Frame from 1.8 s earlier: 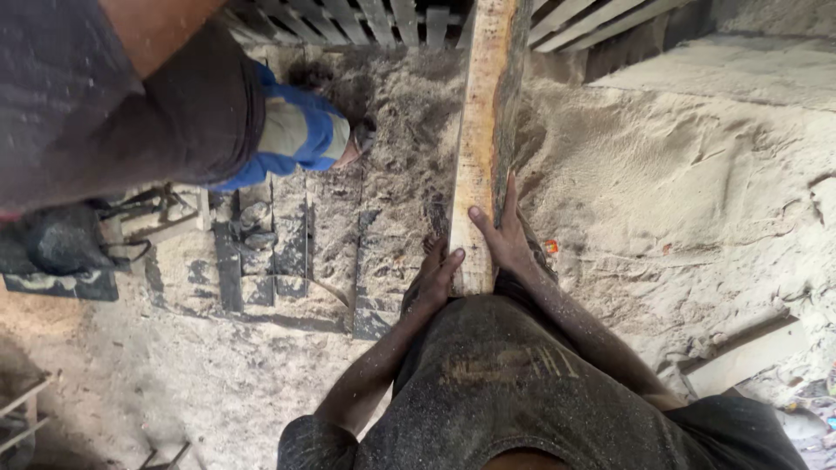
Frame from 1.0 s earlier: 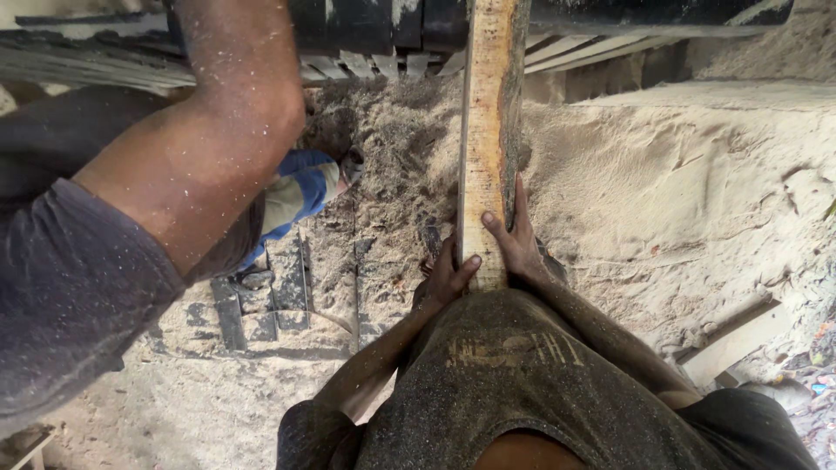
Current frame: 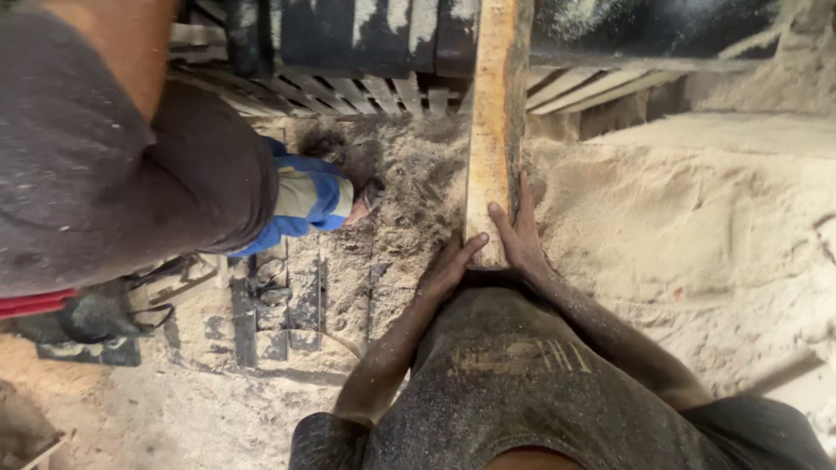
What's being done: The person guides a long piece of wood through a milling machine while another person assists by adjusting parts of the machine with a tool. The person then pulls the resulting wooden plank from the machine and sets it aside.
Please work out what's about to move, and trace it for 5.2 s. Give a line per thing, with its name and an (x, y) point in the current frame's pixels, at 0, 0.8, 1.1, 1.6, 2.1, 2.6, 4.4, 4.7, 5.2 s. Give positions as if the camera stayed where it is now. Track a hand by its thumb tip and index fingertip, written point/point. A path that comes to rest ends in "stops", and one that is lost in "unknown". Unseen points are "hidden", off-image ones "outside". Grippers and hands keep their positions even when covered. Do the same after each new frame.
yellow-edged wooden plank with bark: (498, 131) (490, 126) (488, 124) (491, 93) (485, 64) (487, 15) hidden hidden hidden
wide pale pinkish wooden plank: hidden hidden hidden hidden hidden hidden outside (616, 91) (512, 152)
left hand: (484, 234)/(476, 220) (486, 254)/(484, 242) (484, 244)/(476, 232) (486, 210)/(474, 200) (475, 120)/(458, 116) (484, 99)/(460, 65) (509, 190)/(510, 173) (494, 179)/(486, 169) (469, 214)/(458, 192)
right hand: (491, 203)/(527, 172) (490, 218)/(522, 181) (492, 208)/(524, 170) (496, 165)/(528, 130) (500, 75)/(531, 52) (551, 19)/(549, 6) outside (567, 142)/(631, 121) (516, 181)/(519, 167)

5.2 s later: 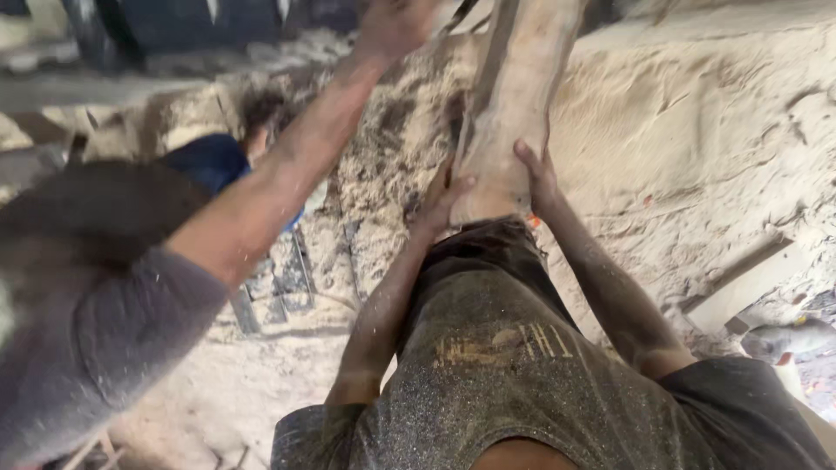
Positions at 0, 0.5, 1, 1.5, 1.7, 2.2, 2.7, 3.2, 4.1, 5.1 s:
wide pale pinkish wooden plank: (513, 111) (470, 123) (451, 125) (455, 146) (458, 146) (455, 96) outside (454, 65) outside hidden
left hand: (474, 182)/(456, 156) (430, 236)/(420, 199) (426, 216)/(414, 192) (426, 252)/(415, 223) (428, 254)/(420, 224) (423, 213)/(417, 187) (437, 164)/(412, 132) (430, 194)/(413, 169) (406, 62)/(375, 27) (551, 170)/(597, 157)
right hand: (521, 144)/(519, 125) (465, 203)/(472, 176) (454, 170)/(467, 148) (459, 219)/(459, 195) (463, 220)/(464, 195) (460, 177)/(479, 145) (477, 106)/(499, 73) (501, 124)/(498, 98) outside (558, 134)/(556, 122)

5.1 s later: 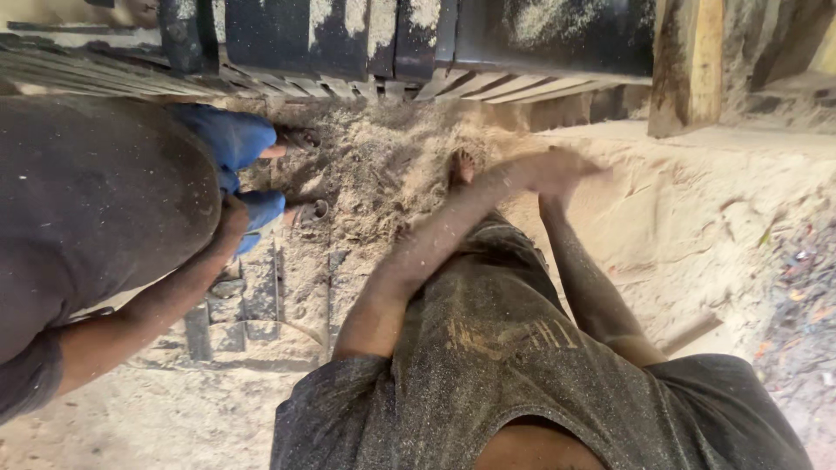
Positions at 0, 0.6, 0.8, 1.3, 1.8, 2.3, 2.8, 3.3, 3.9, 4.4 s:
wide pale pinkish wooden plank: hidden hidden (547, 69) (486, 130) (458, 150) (449, 115) (438, 108) (444, 118) (440, 119) (453, 148)
left hand: (562, 177)/(605, 166) (502, 176)/(505, 197) (489, 156)/(477, 160) (471, 174)/(463, 167) (438, 229)/(433, 221) (440, 208)/(441, 208) (429, 199)/(430, 199) (435, 218)/(436, 215) (439, 211)/(439, 211) (452, 195)/(449, 192)
right hand: (563, 156)/(561, 147) (542, 152)/(535, 148) (571, 130)/(565, 122) (489, 167)/(496, 163) (457, 187)/(480, 169) (452, 129)/(475, 112) (438, 201)/(456, 153) (448, 214)/(461, 170) (451, 206)/(463, 165) (467, 177)/(482, 150)

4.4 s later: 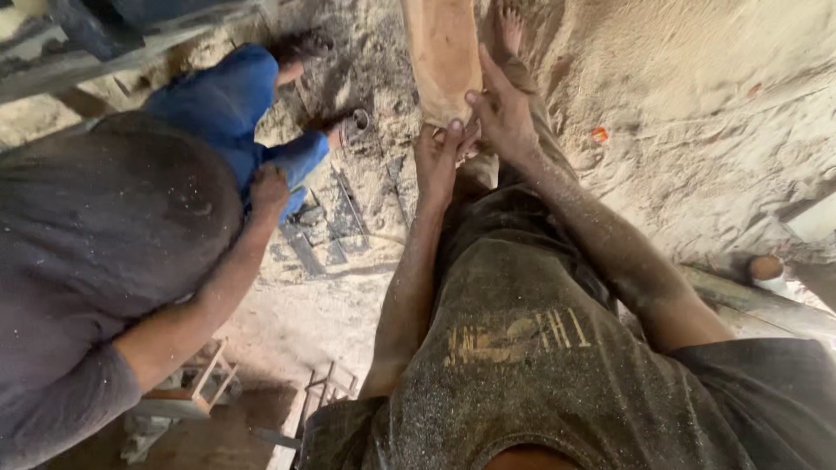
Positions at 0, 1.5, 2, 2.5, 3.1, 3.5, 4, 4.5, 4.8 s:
wide pale pinkish wooden plank: (443, 59) outside outside outside (498, 18) (485, 52) (447, 87) (452, 85) (449, 66)
left hand: (456, 123)/(455, 115) (473, 88)/(473, 80) (439, 130)/(436, 123) (481, 59)/(474, 46) (516, 137)/(441, 95) (475, 178)/(425, 138) (445, 204)/(429, 172) (445, 213)/(430, 182) (445, 199)/(432, 171)
right hand: (469, 94)/(482, 48) outside unknown

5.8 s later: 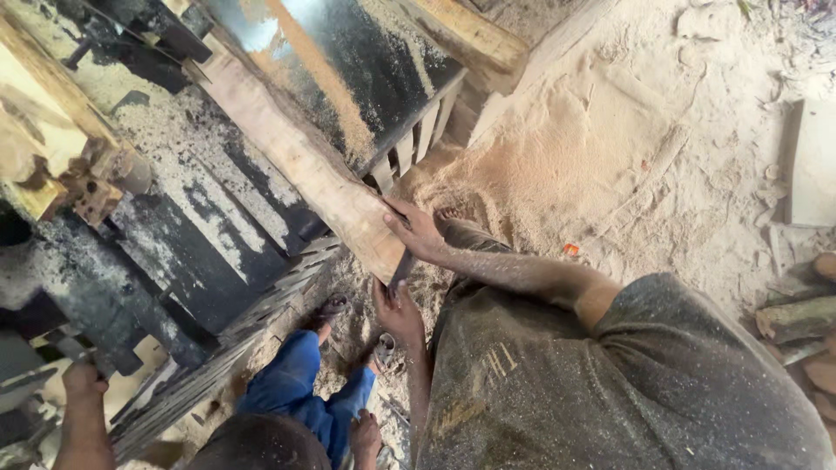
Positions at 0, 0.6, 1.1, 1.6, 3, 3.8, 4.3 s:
yellow-edged wooden plank with bark: (464, 37) (464, 37) (464, 37) (464, 37) (418, 219) (413, 245) (408, 256)
wide pale pinkish wooden plank: (300, 157) (330, 213) (312, 191) (275, 156) hidden hidden hidden
left hand: (401, 284)/(374, 274) (384, 284)/(364, 276) (355, 256)/(333, 249) (285, 196)/(260, 209) (463, 298)/(438, 283) (457, 291)/(437, 274) (462, 300)/(442, 284)
right hand: (384, 219)/(386, 196) (367, 215)/(362, 196) (341, 181)/(339, 165) (290, 113)/(294, 93) (428, 272)/(438, 229) (411, 276)/(430, 228) (417, 297)/(424, 241)

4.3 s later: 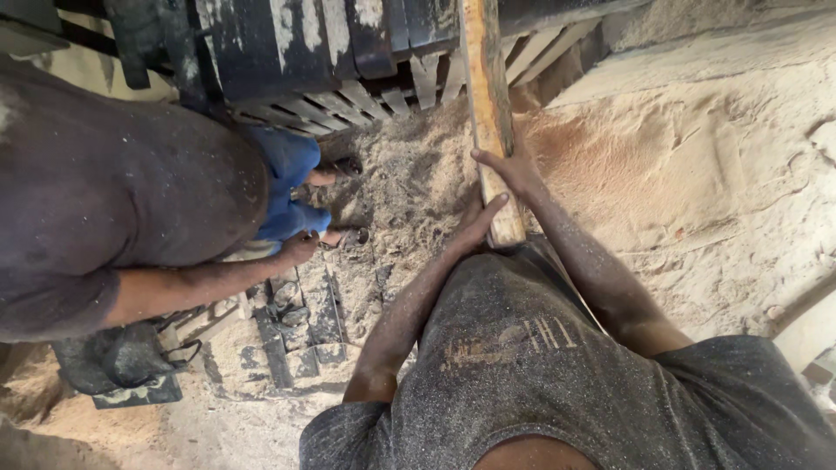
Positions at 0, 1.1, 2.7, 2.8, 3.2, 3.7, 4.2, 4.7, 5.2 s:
left hand: (505, 193)/(487, 175) (498, 230)/(486, 206) (443, 25)/outside (446, 46)/(396, 6) (448, 250)/(442, 241) (434, 243)/(435, 243) (433, 251)/(440, 254) (436, 245)/(436, 248) (432, 242)/(433, 246)
right hand: (474, 156)/(510, 120) (496, 151)/(522, 127) (494, 148)/(518, 122) (493, 148)/(517, 122) (496, 150)/(516, 127) (494, 148)/(517, 124) (504, 159)/(518, 139) (501, 157)/(521, 137) (501, 152)/(516, 133)

